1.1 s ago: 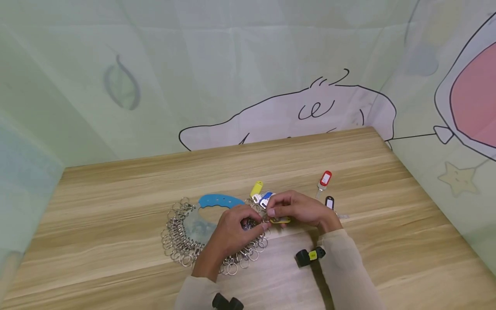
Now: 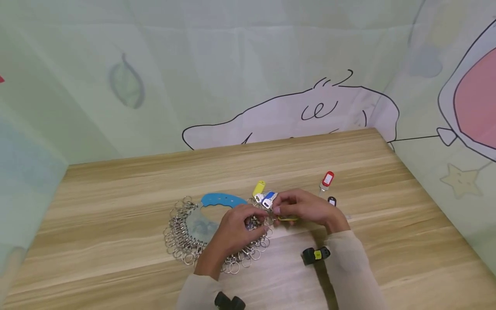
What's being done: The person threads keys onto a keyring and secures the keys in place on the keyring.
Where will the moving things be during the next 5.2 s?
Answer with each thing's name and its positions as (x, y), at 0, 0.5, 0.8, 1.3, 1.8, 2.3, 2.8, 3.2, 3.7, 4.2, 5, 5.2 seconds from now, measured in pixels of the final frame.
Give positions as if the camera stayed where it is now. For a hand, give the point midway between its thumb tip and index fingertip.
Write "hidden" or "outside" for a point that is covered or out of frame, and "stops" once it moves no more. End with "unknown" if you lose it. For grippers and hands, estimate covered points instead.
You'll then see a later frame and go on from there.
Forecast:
left hand: (259, 220) (256, 222) (256, 223) (255, 222) (256, 222) (256, 221) (262, 231) (262, 233) (253, 226) (257, 227) stops
right hand: (265, 211) (271, 212) (273, 209) (275, 219) (283, 207) (327, 171) (329, 169) (328, 170) stops

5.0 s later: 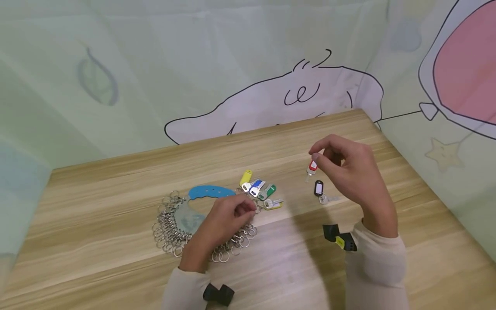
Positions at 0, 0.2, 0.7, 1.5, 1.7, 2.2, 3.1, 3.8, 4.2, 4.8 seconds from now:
key with black tag: (321, 193) (321, 193) (321, 193) (319, 192) (318, 187) (309, 175) (296, 176) (258, 205) stops
right hand: (304, 156) (304, 156) (317, 174) (311, 198) (310, 191) (304, 171) (283, 169) (251, 206) stops

